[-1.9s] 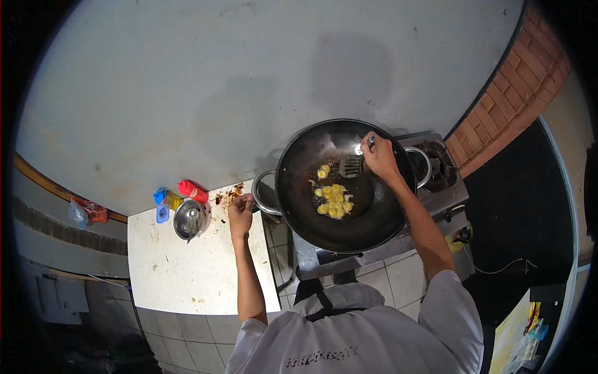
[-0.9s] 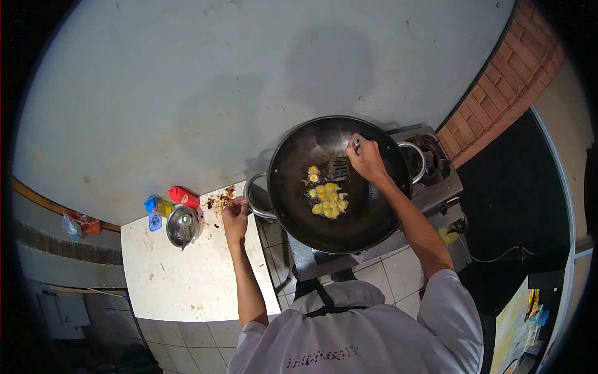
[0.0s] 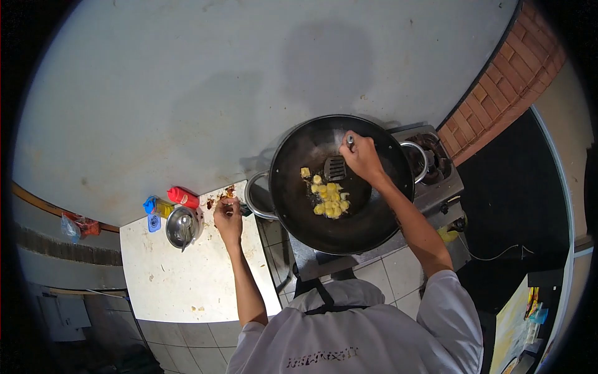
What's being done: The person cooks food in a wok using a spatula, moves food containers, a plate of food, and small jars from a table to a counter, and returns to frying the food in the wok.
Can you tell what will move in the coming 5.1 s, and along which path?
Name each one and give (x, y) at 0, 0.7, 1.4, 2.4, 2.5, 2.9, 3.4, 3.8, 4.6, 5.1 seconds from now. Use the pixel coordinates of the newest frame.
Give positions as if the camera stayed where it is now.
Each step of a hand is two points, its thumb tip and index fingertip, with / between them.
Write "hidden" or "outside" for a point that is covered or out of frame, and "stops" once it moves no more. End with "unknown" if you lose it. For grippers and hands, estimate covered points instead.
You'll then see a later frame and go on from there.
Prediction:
slotted metal spatula: (338, 164) (335, 161) (324, 166) (323, 174) (317, 174) (320, 179) (322, 181) (321, 180) (324, 191) (326, 187)
right hand: (344, 145)/(349, 145) (346, 144)/(350, 145) (336, 148)/(340, 149) (327, 160)/(332, 160) (328, 158)/(332, 158) (324, 166)/(327, 165) (327, 170)/(329, 168) (328, 171)/(330, 168) (330, 181)/(331, 176) (332, 174)/(333, 174)

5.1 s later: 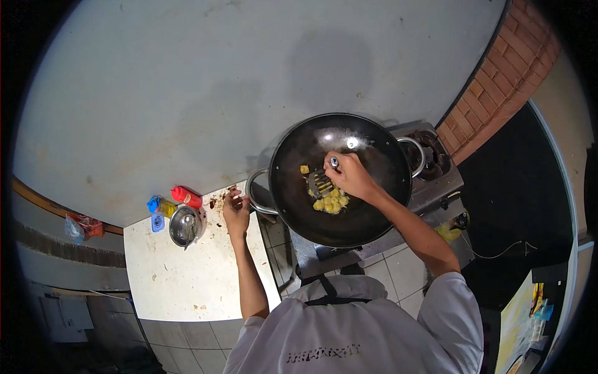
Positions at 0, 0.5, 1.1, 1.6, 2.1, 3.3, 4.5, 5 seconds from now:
slotted metal spatula: (323, 180) (334, 190) (352, 186) (373, 185) (357, 184) (352, 195) (346, 204) (342, 203)
right hand: (329, 167)/(330, 167) (341, 184)/(343, 181) (364, 172)/(365, 169) (388, 164)/(387, 168) (370, 163)/(367, 168) (358, 198)/(356, 191) (357, 198)/(357, 195) (359, 188)/(359, 192)

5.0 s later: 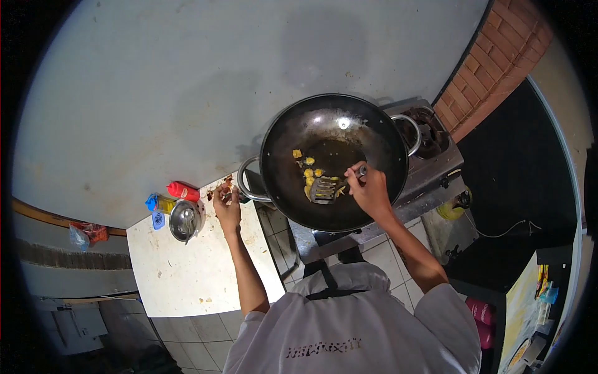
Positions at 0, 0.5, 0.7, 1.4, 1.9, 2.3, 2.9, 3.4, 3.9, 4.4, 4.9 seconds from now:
slotted metal spatula: (335, 186) (346, 190) (346, 190) (335, 190) (355, 187) (358, 189) (355, 186) (349, 190) (345, 194) (316, 147) (330, 148)
yellow fried food pieces: (314, 183) (314, 184) (312, 184) (309, 180) (320, 182) (322, 182) (322, 182) (320, 182) (327, 181) stops
right hand: (351, 170)/(352, 174) (369, 180)/(369, 185) (368, 182)/(370, 188) (359, 189)/(358, 193) (373, 186)/(373, 187) (372, 188)/(373, 189) (370, 190)/(372, 189) (362, 194)/(364, 190) (357, 199)/(360, 195) (323, 141)/(327, 143) (340, 135)/(346, 138)

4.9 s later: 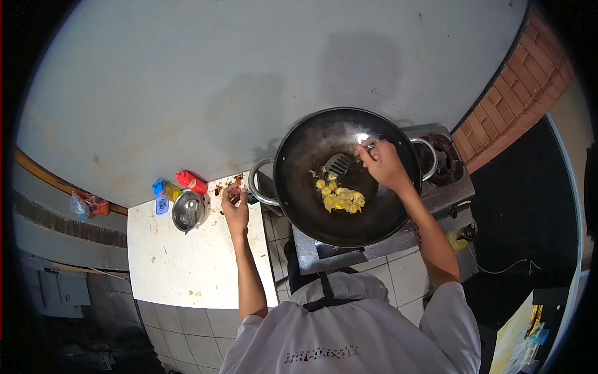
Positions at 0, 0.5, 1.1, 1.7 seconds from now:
right hand: (359, 150)/(365, 153) (368, 151)/(369, 153) (357, 153)/(359, 154) (355, 167)/(356, 167)

